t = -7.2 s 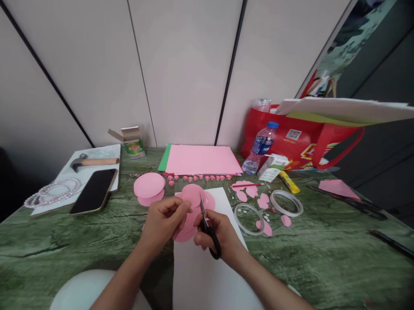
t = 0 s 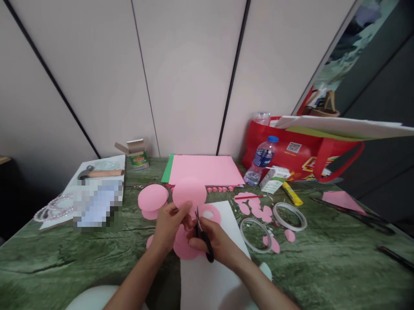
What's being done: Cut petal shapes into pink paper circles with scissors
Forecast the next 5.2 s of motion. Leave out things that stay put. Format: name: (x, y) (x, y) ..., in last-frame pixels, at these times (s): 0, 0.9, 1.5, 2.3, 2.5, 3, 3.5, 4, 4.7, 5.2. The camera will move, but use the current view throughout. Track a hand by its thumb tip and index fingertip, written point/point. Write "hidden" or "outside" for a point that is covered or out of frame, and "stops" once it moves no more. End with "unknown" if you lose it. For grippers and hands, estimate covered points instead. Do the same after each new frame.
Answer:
pink paper circle: (190, 195) (183, 200) (184, 204) (182, 204) (183, 206) (183, 206) (186, 208) stops
left hand: (193, 204)/(191, 216) (191, 211)/(190, 224) (192, 215)/(190, 225) (194, 214)/(191, 217) (196, 215)/(194, 218) (196, 215)/(195, 220) (198, 219)/(196, 224) (199, 219)/(198, 226) (196, 217)/(193, 231) (197, 219)/(195, 222)
right hand: (191, 248)/(191, 232) (187, 240)/(195, 225) (189, 236)/(198, 222) (193, 245)/(195, 228) (193, 247)/(195, 228) (191, 248)/(196, 231) (190, 249)/(200, 225) (190, 250)/(201, 229) (190, 247)/(201, 232) (191, 248)/(201, 226)

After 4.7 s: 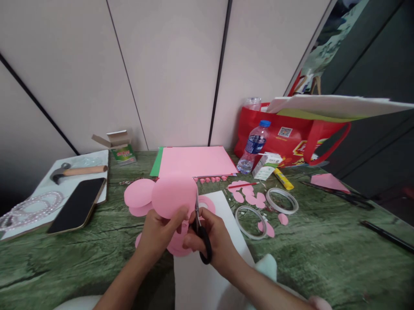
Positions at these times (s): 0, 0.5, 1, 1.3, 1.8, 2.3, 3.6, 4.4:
left hand: (186, 210)/(184, 225) (188, 212)/(186, 215) (187, 211)/(183, 228) (185, 209)/(180, 228) (189, 213)/(187, 216) (188, 214)/(184, 226) (188, 214)/(185, 225) (183, 210)/(175, 228)
right hand: (181, 244)/(192, 225) (181, 244)/(193, 218) (183, 242)/(195, 221) (183, 237)/(193, 222) (181, 243)/(192, 221) (182, 241)/(193, 220) (181, 241)/(193, 216) (185, 232)/(193, 221)

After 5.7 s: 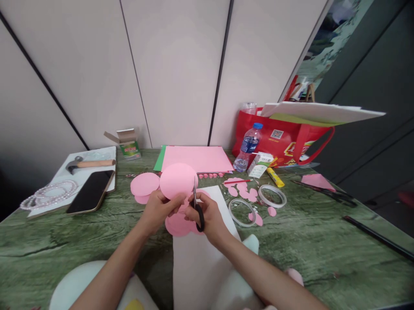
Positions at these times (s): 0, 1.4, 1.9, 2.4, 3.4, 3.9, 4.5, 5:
right hand: (185, 210)/(190, 203) (182, 214)/(190, 203) (185, 212)/(189, 206) (177, 219)/(187, 206) (181, 216)/(189, 203) (178, 218)/(186, 208) (179, 217)/(189, 197) (181, 214)/(189, 198)

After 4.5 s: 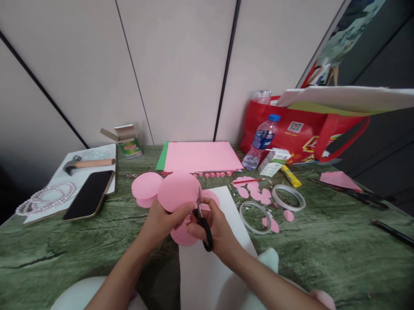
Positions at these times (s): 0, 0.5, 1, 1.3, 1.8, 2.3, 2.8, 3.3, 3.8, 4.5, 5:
left hand: (191, 204)/(186, 210) (189, 203)/(181, 216) (189, 202)/(182, 214) (190, 206)/(187, 208) (189, 205)/(183, 213) (188, 202)/(181, 219) (189, 204)/(184, 216) (190, 206)/(184, 216) (188, 204)/(180, 222) (191, 205)/(185, 214) (190, 205)/(183, 218)

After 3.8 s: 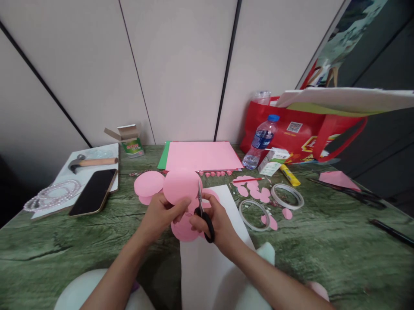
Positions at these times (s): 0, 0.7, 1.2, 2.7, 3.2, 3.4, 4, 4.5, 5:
left hand: (189, 200)/(181, 217) (192, 202)/(186, 210) (191, 202)/(185, 214) (190, 196)/(187, 211) (192, 201)/(184, 219) (192, 201)/(184, 219) (190, 198)/(183, 215) (186, 192)/(182, 213) (192, 201)/(183, 217)

